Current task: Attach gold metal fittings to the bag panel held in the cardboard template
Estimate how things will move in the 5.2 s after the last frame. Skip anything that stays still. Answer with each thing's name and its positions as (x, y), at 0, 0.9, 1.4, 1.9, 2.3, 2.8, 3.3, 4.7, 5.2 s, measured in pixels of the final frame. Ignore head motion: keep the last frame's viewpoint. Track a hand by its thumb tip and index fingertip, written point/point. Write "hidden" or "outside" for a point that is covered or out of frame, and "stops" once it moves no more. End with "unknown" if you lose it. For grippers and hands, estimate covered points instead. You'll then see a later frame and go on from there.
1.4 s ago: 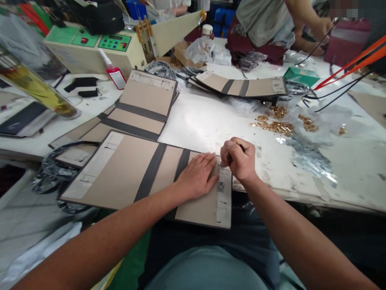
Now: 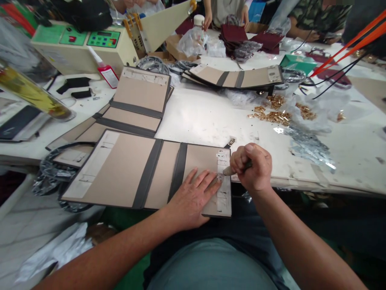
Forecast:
pale-handled hand tool: (234, 169) (231, 169) (228, 169) (225, 169) (224, 167) (230, 169) (237, 170) (229, 165) (236, 173)
right hand: (244, 147)/(246, 164) (240, 147)/(243, 165) (238, 151)/(239, 168) (229, 147)/(233, 165) (227, 145)/(231, 160) (243, 145)/(245, 161) (259, 148)/(257, 163) (212, 155)/(221, 177) (229, 159)/(235, 177)

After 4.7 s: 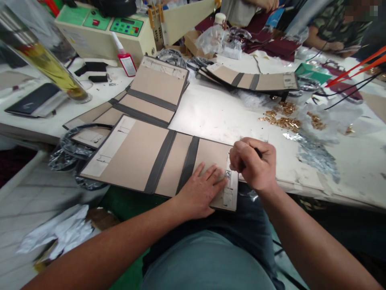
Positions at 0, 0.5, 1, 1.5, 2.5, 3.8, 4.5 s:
black bag panel with tan backing and handles: (164, 164) (164, 164) (157, 161) (156, 144) (158, 150) (279, 82) (232, 169)
pale-handled hand tool: (247, 159) (251, 167) (248, 174) (245, 183) (200, 181) outside (287, 186)
left hand: (216, 209)/(227, 181) (216, 210)/(228, 182) (219, 175)/(227, 161) (173, 132)/(170, 125) (135, 114)/(164, 126) unknown
right hand: (231, 148)/(237, 169) (246, 154)/(249, 172) (269, 207)/(275, 233) (229, 177)/(215, 157) (182, 173)/(180, 133) outside/(368, 268) (277, 180)/(273, 175)

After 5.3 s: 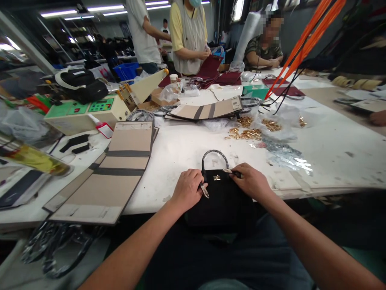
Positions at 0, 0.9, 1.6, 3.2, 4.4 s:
black bag panel with tan backing and handles: (220, 201) (221, 196) (218, 199) (211, 190) (211, 190)
pale-handled hand tool: (237, 174) (245, 170) (238, 200) (215, 185) (215, 184)
left hand: (205, 183)/(202, 184) (216, 195)/(212, 186) (214, 194)/(211, 186) (212, 189)/(211, 183) (211, 189)/(210, 181)
right hand: (232, 174)/(231, 173) (232, 171)/(233, 168) (241, 205)/(239, 196) (214, 186)/(216, 180) (213, 184)/(216, 181)

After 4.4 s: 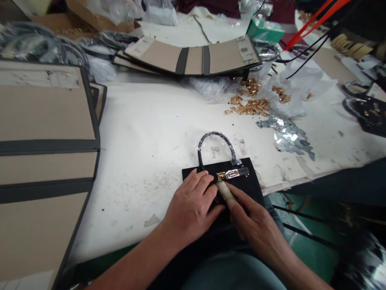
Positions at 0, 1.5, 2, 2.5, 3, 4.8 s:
black bag panel with tan backing and handles: (223, 205) hidden hidden hidden hidden outside
pale-handled hand tool: (227, 195) hidden hidden hidden hidden outside

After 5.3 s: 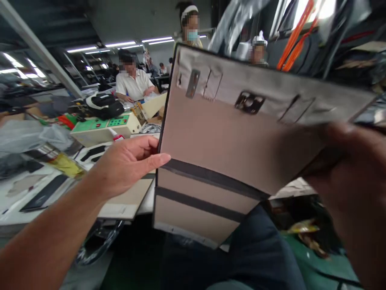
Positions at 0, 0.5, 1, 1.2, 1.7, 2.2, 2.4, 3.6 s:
black bag panel with tan backing and handles: (223, 157) (236, 188) (247, 217) (240, 210) (238, 201) (245, 196) stops
pale-handled hand tool: hidden hidden hidden hidden (202, 161) (211, 188) (210, 189) (199, 187)
left hand: (171, 161)/(167, 160) (158, 272)/(197, 191) (203, 223)/(211, 214) (199, 213)/(205, 209) (202, 205)/(205, 206) stops

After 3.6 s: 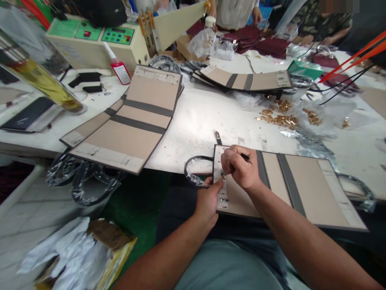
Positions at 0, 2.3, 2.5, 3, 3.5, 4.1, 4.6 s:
pale-handled hand tool: (236, 161) hidden hidden hidden (223, 163) (243, 156) (273, 147)

